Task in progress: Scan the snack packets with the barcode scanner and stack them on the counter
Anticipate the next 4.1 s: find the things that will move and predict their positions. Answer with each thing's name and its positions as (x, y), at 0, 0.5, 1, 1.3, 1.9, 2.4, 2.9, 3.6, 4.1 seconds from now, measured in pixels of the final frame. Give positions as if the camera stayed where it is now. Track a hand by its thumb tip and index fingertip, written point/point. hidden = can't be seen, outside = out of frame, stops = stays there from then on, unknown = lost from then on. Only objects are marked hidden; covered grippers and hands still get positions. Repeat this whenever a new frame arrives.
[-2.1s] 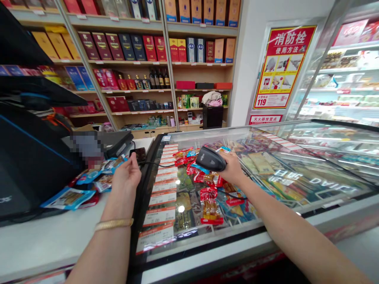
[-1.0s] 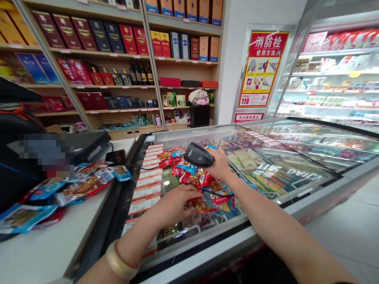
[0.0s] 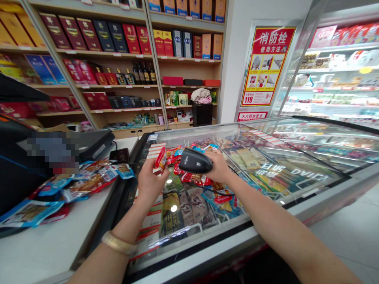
black barcode scanner: (196, 161) (199, 161) (200, 158) (202, 155) (203, 151) (201, 153) (199, 157) (197, 161) (200, 159)
red snack packet: (160, 159) (148, 155) (91, 168) (102, 171) hidden hidden hidden hidden hidden
red snack packet: hidden hidden hidden (169, 161) (172, 155) (161, 153) (159, 153) (159, 153) (87, 165)
left hand: (168, 167)/(164, 164) (159, 161)/(155, 157) (101, 167)/(98, 157) (104, 170)/(107, 157) (174, 160)/(167, 155) (161, 160)/(161, 160) (161, 159)/(157, 161) (160, 155)/(156, 157) (99, 161)/(93, 156)
right hand: (195, 171)/(198, 165) (197, 169)/(199, 165) (199, 167)/(201, 163) (200, 164)/(203, 160) (202, 160)/(205, 155) (201, 162)/(203, 155) (203, 165)/(202, 157) (202, 168)/(199, 161) (200, 167)/(201, 159)

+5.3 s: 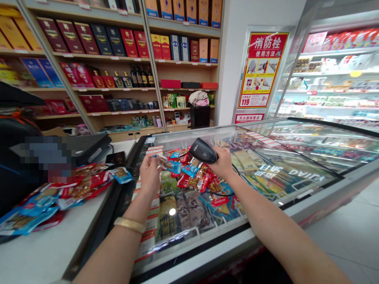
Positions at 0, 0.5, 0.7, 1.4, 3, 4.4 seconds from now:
black barcode scanner: (204, 151) (195, 165) (196, 163) (192, 170) (196, 165) (202, 153)
blue snack packet: (169, 165) (151, 173) (154, 167) (167, 174) hidden hidden
blue snack packet: (191, 168) hidden hidden hidden hidden (159, 148)
right hand: (204, 161)/(206, 155) (197, 172)/(196, 164) (197, 171)/(197, 162) (197, 176)/(193, 168) (197, 173)/(196, 164) (201, 162)/(204, 158)

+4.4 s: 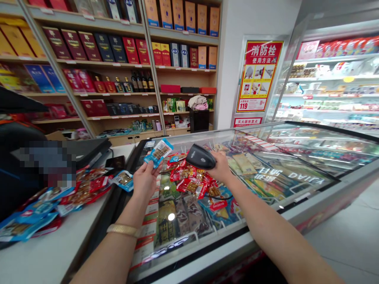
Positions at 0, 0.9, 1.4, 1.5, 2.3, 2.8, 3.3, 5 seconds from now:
blue snack packet: (159, 152) (162, 150) (68, 187) (44, 197) hidden hidden hidden hidden
red snack packet: hidden hidden hidden (178, 175) (180, 174) (178, 174) (159, 162) (49, 186)

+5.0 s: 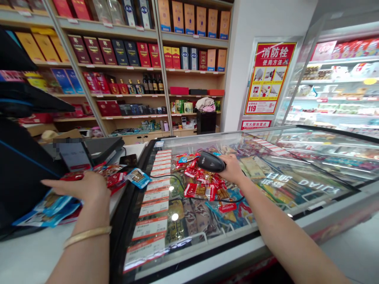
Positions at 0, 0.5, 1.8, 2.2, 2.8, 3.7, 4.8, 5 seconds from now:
black barcode scanner: (211, 163) (211, 160) (204, 170) (204, 170) (208, 167) (213, 157) (215, 156) (209, 163)
red snack packet: (74, 178) (70, 187) hidden hidden hidden hidden hidden hidden
red snack packet: (200, 191) (200, 189) (168, 165) (167, 164) (77, 175) (74, 185) stops
red snack packet: hidden hidden hidden hidden hidden (191, 169) (159, 165) (149, 170)
left hand: (105, 162)/(88, 157) (193, 190)/(194, 179) (167, 164)/(161, 161) (166, 163)/(160, 160) (108, 168)/(95, 164) (180, 175)/(188, 170) (160, 159)/(157, 157) (156, 159)/(155, 162)
right hand: (211, 169)/(210, 162) (214, 168)/(214, 163) (208, 176)/(205, 169) (207, 176)/(205, 169) (208, 174)/(207, 166) (214, 165)/(216, 160) (212, 165)/(214, 160) (205, 174)/(206, 167)

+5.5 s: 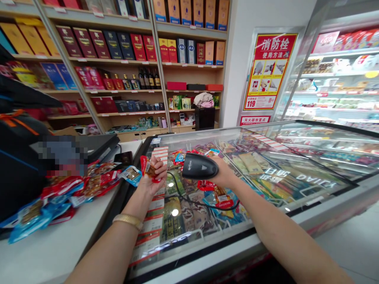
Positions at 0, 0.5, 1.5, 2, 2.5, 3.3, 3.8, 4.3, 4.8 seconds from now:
black barcode scanner: (200, 166) (205, 160) (213, 150) (210, 153) (209, 153) (204, 159) (207, 157) (209, 156) (209, 153)
red snack packet: (150, 169) (155, 161) hidden hidden hidden hidden hidden hidden hidden
blue snack packet: (179, 158) (179, 158) (179, 158) (184, 157) (163, 154) (171, 158) (99, 150) (118, 166) (126, 162)
left hand: (157, 157)/(153, 164) (148, 152)/(147, 158) (170, 159)/(172, 153) (177, 166)/(182, 156) (163, 159)/(159, 159) (173, 167)/(166, 163) (100, 159)/(94, 157) (112, 167)/(103, 163) (188, 178)/(188, 167)
right hand: (197, 177)/(200, 173) (201, 170)/(201, 164) (213, 158)/(214, 156) (210, 162)/(212, 157) (210, 162)/(212, 159) (202, 170)/(204, 164) (203, 167)/(204, 160) (207, 165)/(208, 161) (209, 162)/(212, 159)

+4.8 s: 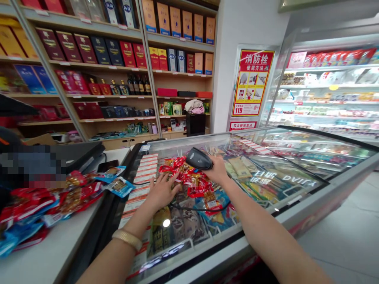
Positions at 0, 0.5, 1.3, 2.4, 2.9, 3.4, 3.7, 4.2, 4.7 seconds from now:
black barcode scanner: (200, 159) (199, 159) (191, 174) (201, 162) (200, 163) (199, 162) (194, 169) (192, 172) (195, 169)
red snack packet: (172, 177) (167, 172) (158, 168) (32, 191) hidden hidden hidden hidden hidden
red snack packet: hidden hidden hidden (177, 178) (179, 178) (165, 170) (161, 170) (163, 171) (142, 160)
left hand: (178, 185)/(179, 175) (170, 174)/(165, 173) (156, 168)/(147, 162) (92, 170)/(83, 162) (177, 187)/(176, 176) (158, 171)/(159, 181) (154, 168)/(155, 174) (156, 168)/(157, 174) (136, 162)/(139, 163)
right hand: (199, 168)/(202, 166) (199, 168)/(202, 165) (196, 179)/(192, 173) (205, 167)/(203, 162) (204, 169)/(202, 163) (203, 168)/(201, 162) (200, 174)/(196, 167) stops

